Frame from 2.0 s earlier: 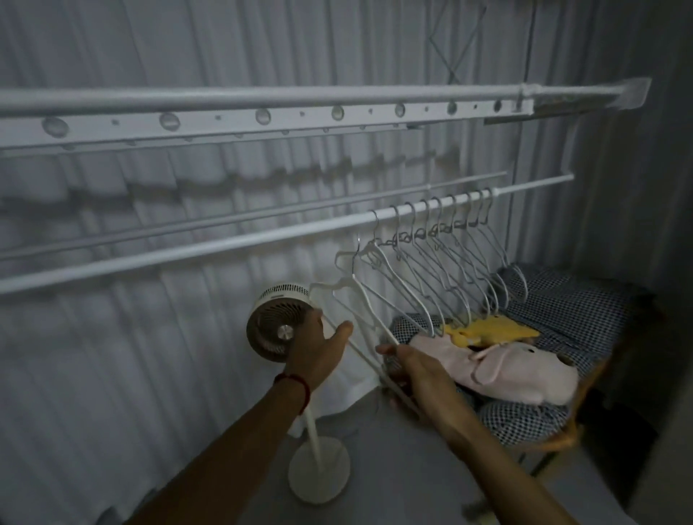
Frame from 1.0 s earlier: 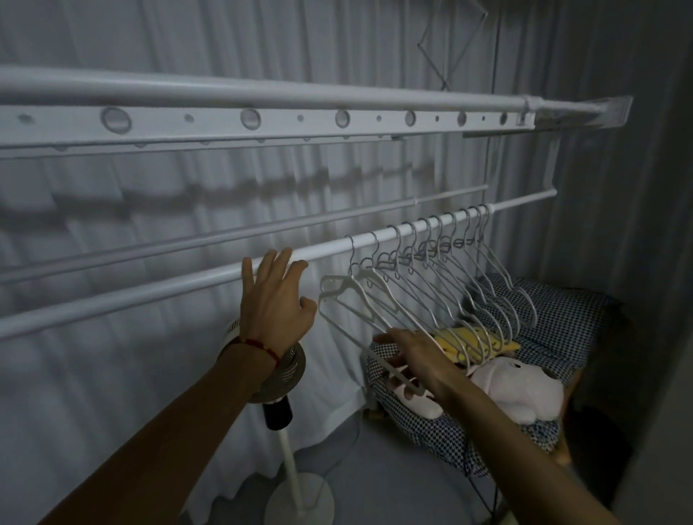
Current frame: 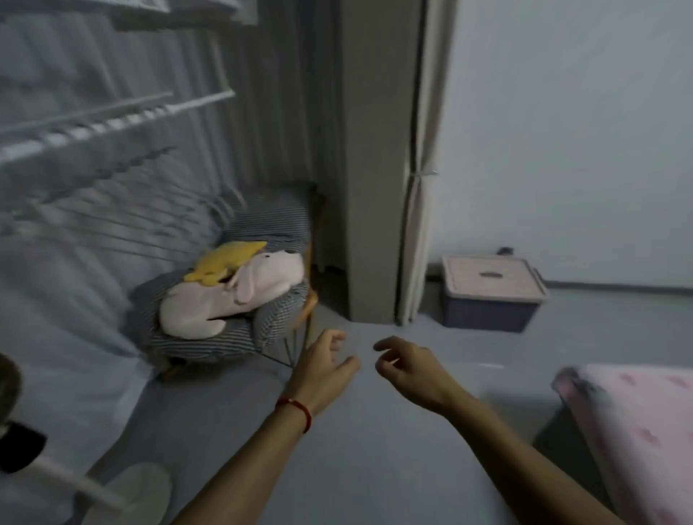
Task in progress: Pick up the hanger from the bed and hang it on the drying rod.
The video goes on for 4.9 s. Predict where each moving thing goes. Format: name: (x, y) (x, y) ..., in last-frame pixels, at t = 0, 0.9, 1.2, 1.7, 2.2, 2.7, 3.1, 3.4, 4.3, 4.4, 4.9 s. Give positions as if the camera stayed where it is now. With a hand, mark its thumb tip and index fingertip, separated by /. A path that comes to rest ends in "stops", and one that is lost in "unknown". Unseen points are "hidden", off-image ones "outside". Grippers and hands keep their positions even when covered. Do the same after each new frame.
white plastic hanger: hidden outside outside outside outside outside (598, 453) (415, 490) outside outside outside
left hand: (356, 359)/(348, 337) outside outside outside outside outside (548, 412)/(582, 431) (406, 466)/(385, 427) outside/(8, 401) outside outside
right hand: (378, 364)/(375, 350) outside outside outside outside outside (593, 399)/(562, 345) (445, 436)/(412, 373) (4, 451)/outside outside outside

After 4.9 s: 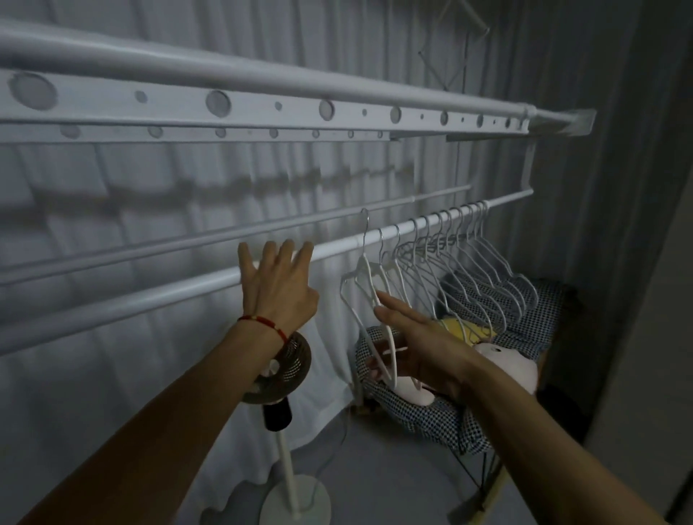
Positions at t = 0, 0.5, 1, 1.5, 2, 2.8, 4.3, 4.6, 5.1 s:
left hand: (304, 290)/(305, 247) (303, 292)/(304, 251) (347, 317)/(349, 275) outside unknown
right hand: (374, 312)/(373, 292) (380, 323)/(375, 320) (396, 399)/(390, 402) outside unknown

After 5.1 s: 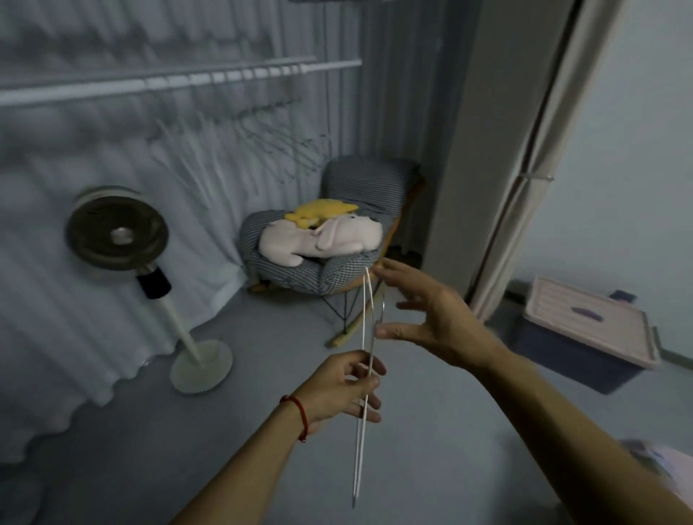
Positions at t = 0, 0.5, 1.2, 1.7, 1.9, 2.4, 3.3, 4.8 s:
white plastic hanger: (365, 368) (209, 323) (137, 168) (136, 154) (145, 159) (153, 160) hidden hidden
left hand: (380, 379)/(381, 375) (216, 308)/(217, 310) (65, 133)/(54, 106) (53, 133)/(43, 87) (57, 133)/(44, 83) (64, 135)/(48, 86) (421, 347)/(422, 318) outside
right hand: (377, 327)/(375, 272) (215, 327)/(216, 337) (141, 158)/(146, 168) (131, 134)/(153, 158) (141, 146)/(160, 170) (149, 177)/(171, 199) (426, 357)/(435, 349) outside

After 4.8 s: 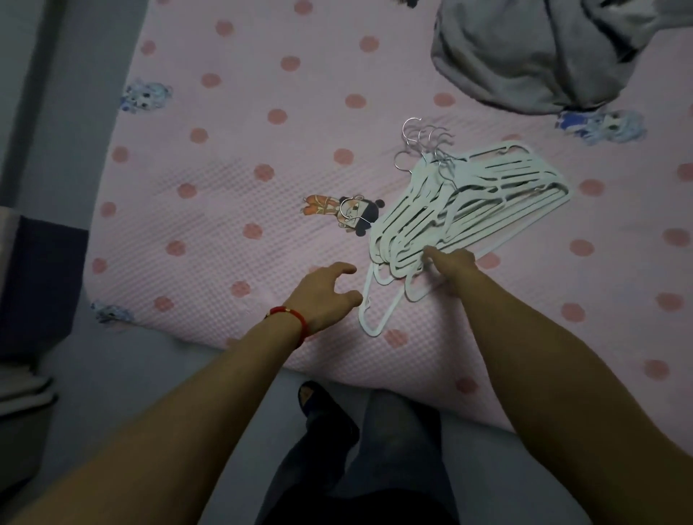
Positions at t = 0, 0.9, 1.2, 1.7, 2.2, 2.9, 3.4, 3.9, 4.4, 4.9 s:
white plastic hanger: (476, 225) (173, 358) outside hidden hidden hidden hidden hidden hidden hidden
left hand: (360, 292)/(355, 266) (261, 291)/(241, 284) outside outside outside unknown
right hand: (419, 247)/(463, 264) (266, 374)/(235, 321) outside unknown

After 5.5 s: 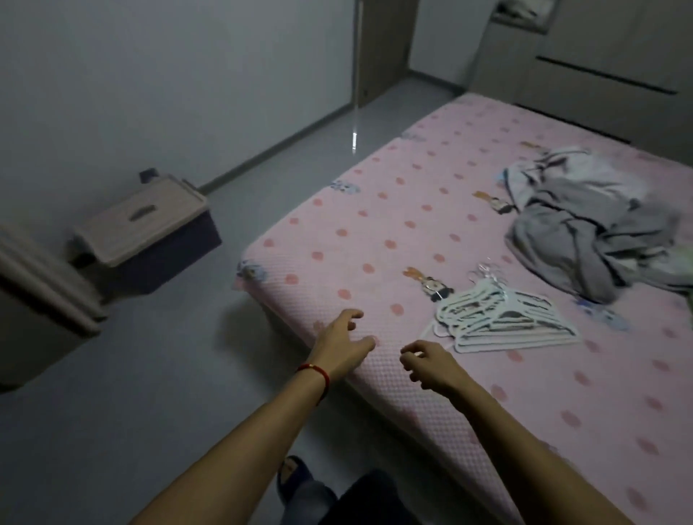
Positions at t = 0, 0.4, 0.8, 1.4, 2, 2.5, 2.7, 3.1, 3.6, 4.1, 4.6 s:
white plastic hanger: (513, 330) (513, 330) (520, 325) (529, 310) (305, 286) outside hidden hidden hidden hidden hidden
left hand: (373, 341)/(364, 315) (438, 306)/(438, 289) (454, 293)/(449, 283) (445, 286)/(441, 280) (311, 275)/(316, 278) outside unknown
right hand: (402, 354)/(400, 356) (473, 351)/(479, 361) (478, 324)/(505, 348) (488, 315)/(533, 335) (333, 336)/(302, 298) unknown

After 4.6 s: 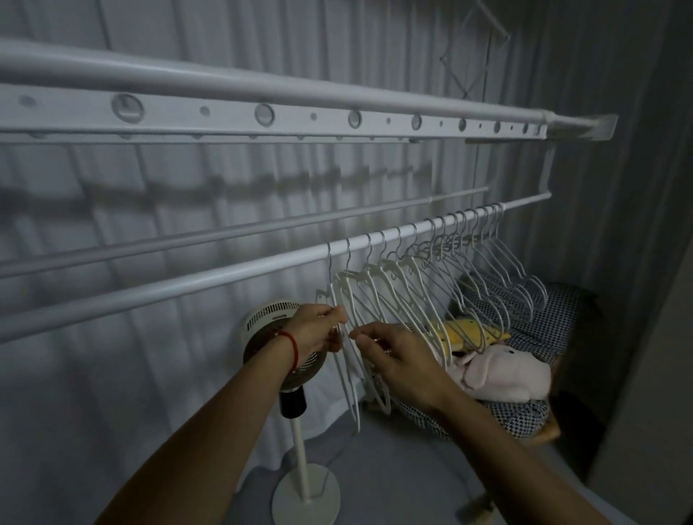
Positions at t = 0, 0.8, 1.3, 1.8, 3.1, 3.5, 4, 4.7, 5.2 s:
white plastic hanger: (341, 346) (330, 327) stops
left hand: (344, 309)/(345, 324) (651, 473)/(649, 455) unknown
right hand: (360, 334)/(347, 340) (673, 491)/(637, 469) unknown

